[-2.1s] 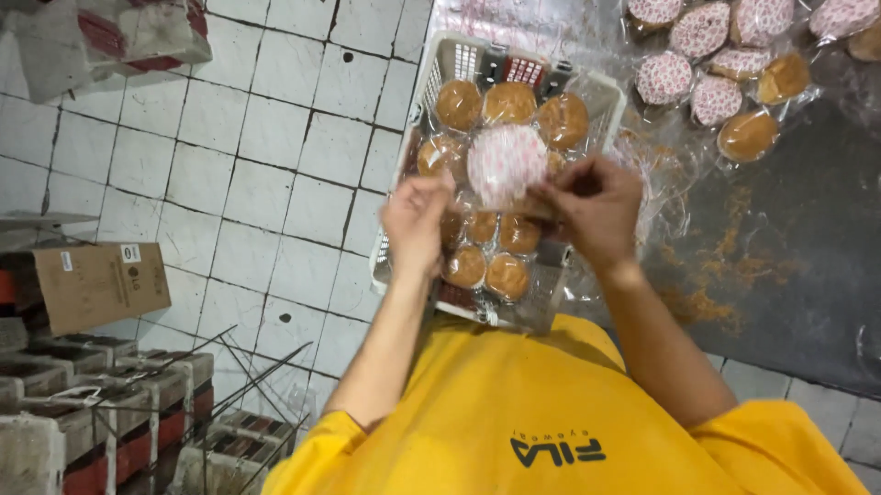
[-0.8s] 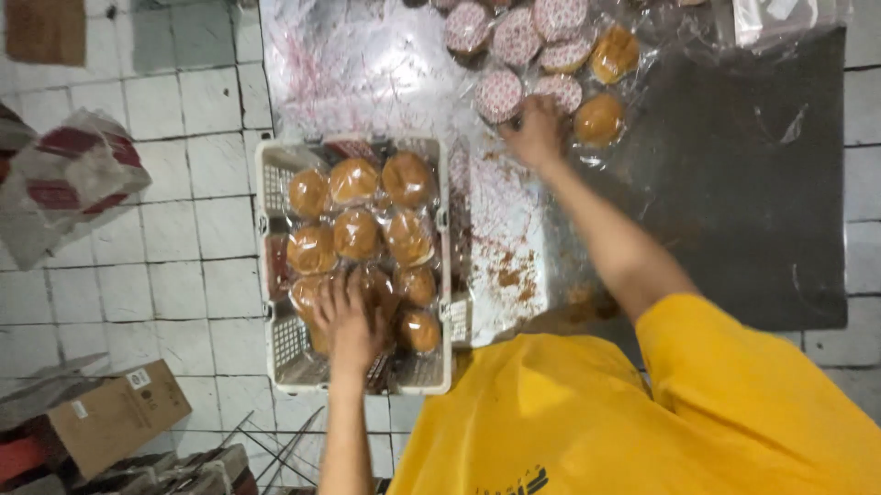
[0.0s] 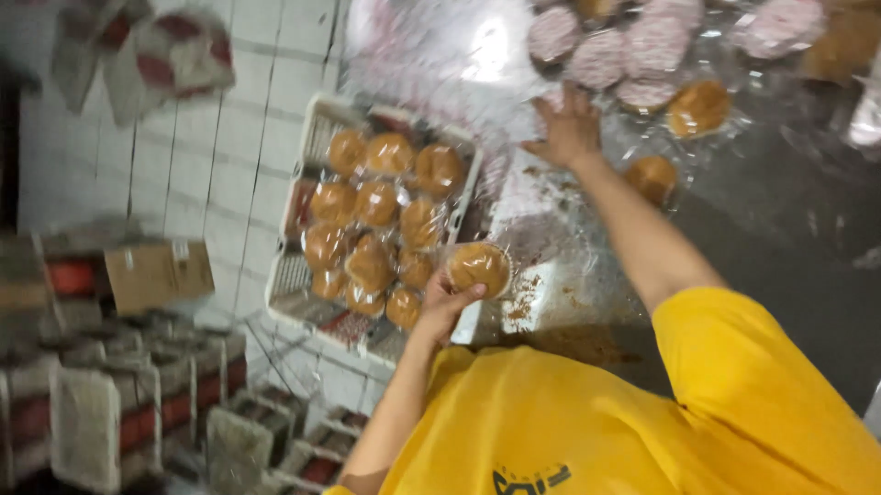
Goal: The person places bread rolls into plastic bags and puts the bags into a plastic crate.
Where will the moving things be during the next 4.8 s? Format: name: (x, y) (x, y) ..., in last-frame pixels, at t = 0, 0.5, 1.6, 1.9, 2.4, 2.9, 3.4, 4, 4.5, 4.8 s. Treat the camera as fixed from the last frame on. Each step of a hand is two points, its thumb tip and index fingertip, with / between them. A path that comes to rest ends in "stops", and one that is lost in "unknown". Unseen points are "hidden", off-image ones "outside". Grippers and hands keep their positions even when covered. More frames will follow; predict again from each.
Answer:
bagged bread roll: (478, 269) (421, 264) (399, 262) stops
bagged bread roll: (566, 179) (529, 216) (325, 284) (313, 284) stops
bagged bread roll: hidden (737, 334) (737, 334) (737, 334) (729, 321) (569, 350) (456, 363) (428, 401) (464, 423) (525, 418)
left hand: (484, 289)/(460, 252) (404, 270)/(400, 245) (312, 299)/(315, 276) (357, 285)/(344, 285) (568, 369)/(601, 321) (553, 350)/(554, 293) (453, 369)/(475, 307) (436, 403)/(440, 310) (483, 406)/(493, 332) (531, 411)/(532, 326)
right hand: (524, 144)/(535, 102) (525, 202)/(526, 198) (311, 288)/(306, 270) (447, 275)/(444, 268) (698, 322)/(737, 303) (652, 343)/(582, 293) (490, 359)/(491, 320) (449, 319)/(453, 316) (484, 357)/(483, 352) (547, 335)/(554, 335)

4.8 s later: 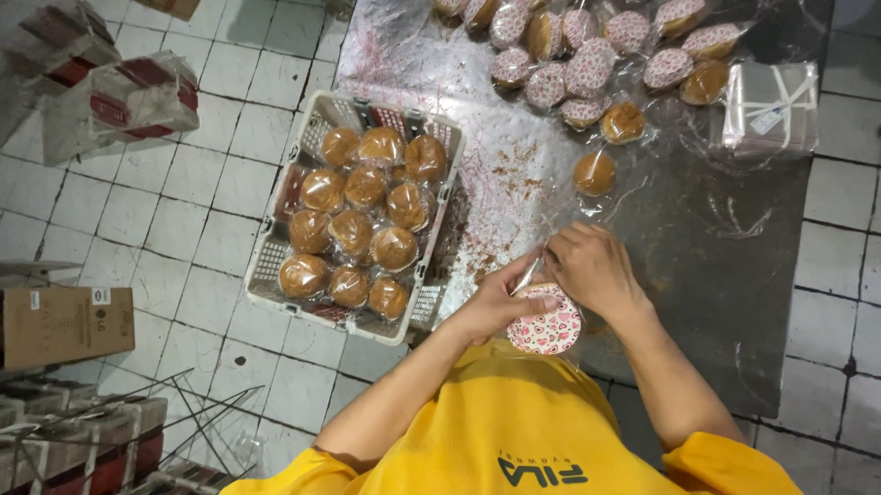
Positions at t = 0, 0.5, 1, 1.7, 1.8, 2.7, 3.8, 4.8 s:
bagged bread roll: (595, 173) (595, 173) (595, 173) (595, 173) (595, 173) (595, 173) (595, 173) (528, 253)
bagged bread roll: (544, 319) (527, 323) (487, 311) (446, 291) (445, 276) (487, 278) (349, 275) (344, 282)
left hand: (550, 306)/(539, 246) (541, 323)/(540, 248) (491, 306)/(485, 225) (441, 281)/(450, 225) (442, 272)/(438, 211) (442, 200)/(448, 200) (331, 287)/(339, 256) (541, 256)/(531, 228)
right hand: (550, 258)/(556, 255) (574, 230)/(572, 227) (492, 244)/(493, 235) (616, 246)/(619, 241) (562, 257)/(571, 244) (519, 204)/(534, 208) (330, 290)/(337, 263) (552, 273)/(556, 235)

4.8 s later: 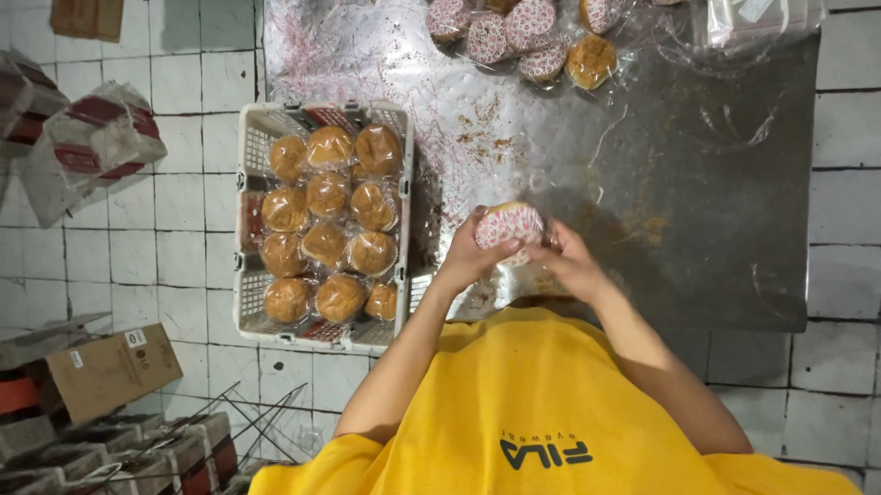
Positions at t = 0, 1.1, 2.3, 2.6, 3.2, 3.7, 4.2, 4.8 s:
bagged bread roll: (509, 231) (415, 294) (443, 241) (423, 273) (367, 290) stops
bagged bread roll: (591, 60) (591, 60) (591, 60) (591, 60) (591, 60) (588, 60) (525, 163) (354, 205)
bagged bread roll: (542, 62) (542, 62) (542, 62) (542, 62) (542, 62) (542, 62) (542, 62) (522, 27)
left hand: (515, 244)/(500, 213) (373, 311)/(384, 266) (397, 259)/(390, 260) (394, 303)/(381, 278) (338, 311)/(337, 277) (408, 274)/(409, 249) (525, 166)/(499, 160) (340, 194)/(320, 182)
right hand: (532, 258)/(531, 212) (558, 228)/(567, 214) (472, 261)/(483, 251) (420, 265)/(405, 246) (351, 316)/(364, 283) (539, 87)/(553, 61) (523, 142)/(542, 129) (511, 31)/(522, 5)

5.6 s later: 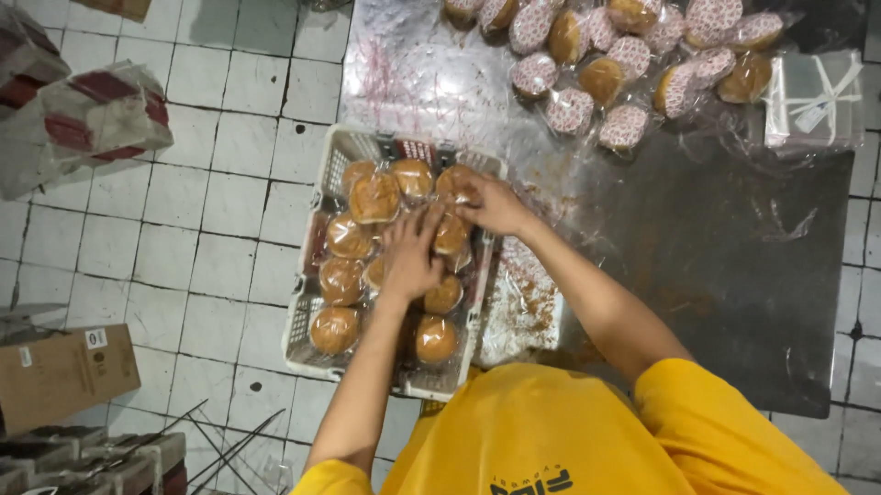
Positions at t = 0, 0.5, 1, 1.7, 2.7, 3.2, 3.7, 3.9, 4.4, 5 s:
bagged bread roll: (449, 228) (433, 207) stops
bagged bread roll: (624, 127) (627, 116) (547, 270) (369, 241) stops
bagged bread roll: (569, 110) (569, 110) (569, 110) (569, 110) (590, 249) (576, 323) (511, 326) (477, 291) (448, 357) (420, 348)
left hand: (439, 257)/(444, 202) (450, 239)/(429, 204) (535, 286)/(500, 250) (398, 266)/(386, 233) (628, 238)/(606, 197) (603, 339)/(581, 253) (509, 345)/(506, 291) (493, 332)/(461, 277) (413, 310)/(425, 304) (365, 319)/(365, 315)
right hand: (449, 214)/(453, 187) (605, 155)/(614, 116) (573, 266)/(566, 244) (507, 293)/(504, 275) (625, 266)/(635, 206) (586, 261)/(593, 257) (687, 267)/(686, 280) (523, 332)/(526, 279) (423, 380)/(414, 329) (438, 316)/(454, 320)

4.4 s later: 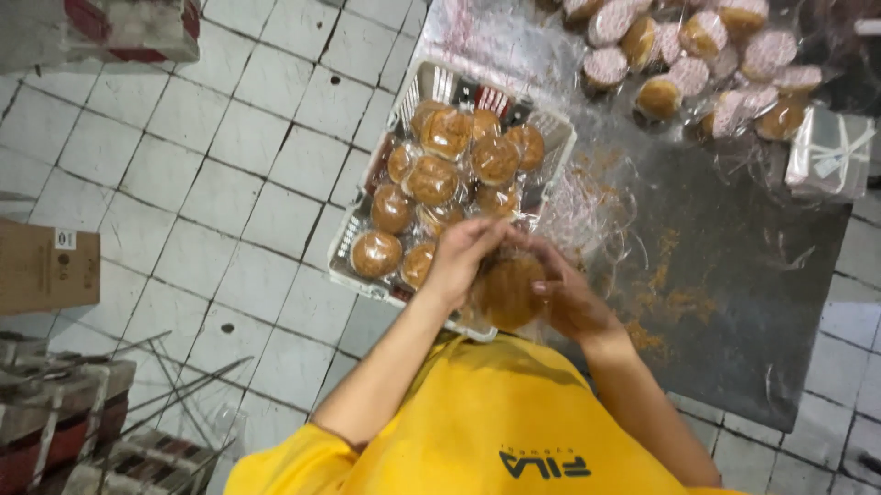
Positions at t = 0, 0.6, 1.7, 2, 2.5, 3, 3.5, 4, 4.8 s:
bagged bread roll: (511, 287) (487, 272) (481, 190) (477, 203) stops
bagged bread roll: (658, 98) (658, 98) (658, 98) (663, 108) (668, 197) (622, 226) (610, 273) (587, 297) (637, 313)
left hand: (501, 226)/(508, 227) (458, 223)/(456, 220) (491, 211)/(503, 163) (580, 202)/(594, 166) (703, 222)/(653, 184) (607, 193)/(620, 183) (612, 307)/(609, 203) (598, 304)/(584, 237) (646, 313)/(637, 237)
right hand: (523, 277)/(515, 234) (533, 232)/(545, 240) (548, 182)/(538, 156) (650, 124)/(681, 89) (694, 219)/(689, 204) (669, 210)/(667, 205) (673, 228)/(657, 233) (634, 266)/(652, 248) (824, 242)/(820, 248)

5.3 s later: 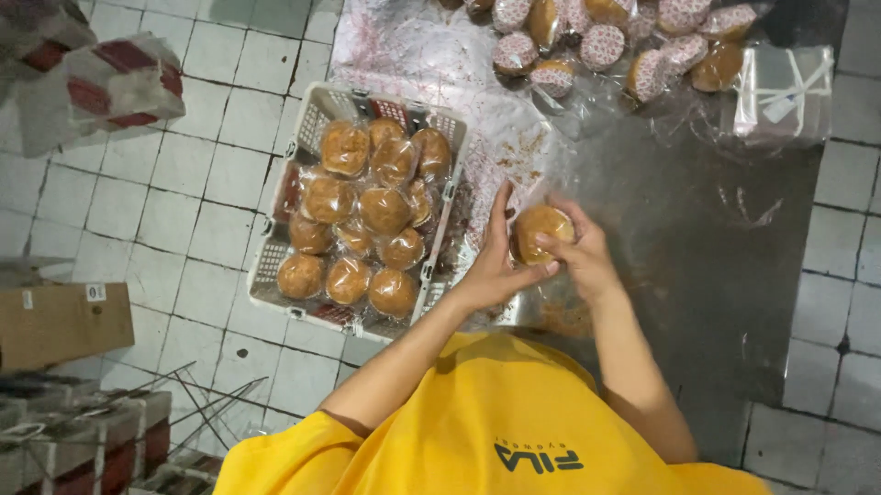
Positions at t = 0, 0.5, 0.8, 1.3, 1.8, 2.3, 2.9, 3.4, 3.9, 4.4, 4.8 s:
bagged bread roll: (542, 234) (580, 262) (574, 211) (504, 173) (300, 238) (305, 252) stops
bagged bread roll: (552, 77) (552, 77) (552, 77) (552, 77) (533, 121) (413, 240) (382, 274) (409, 276) (437, 275) (456, 279) (450, 272)
left hand: (558, 269)/(513, 183) (564, 202)/(563, 203) (547, 200)/(542, 197) (488, 174)/(482, 161) (325, 261)/(323, 215) (402, 268)/(399, 198) (309, 256)/(352, 208) (418, 343)/(370, 230) (440, 320)/(413, 242) (427, 308)/(419, 250) (416, 281)/(414, 242)
right hand: (534, 244)/(549, 204) (625, 226)/(628, 223) (601, 212)/(609, 215) (562, 156)/(560, 143) (517, 121)/(526, 113) (405, 235)/(420, 195) (404, 256)/(413, 248) (452, 229)/(463, 233) (460, 233)/(447, 221) (472, 284)/(457, 250) (464, 289)/(461, 238)

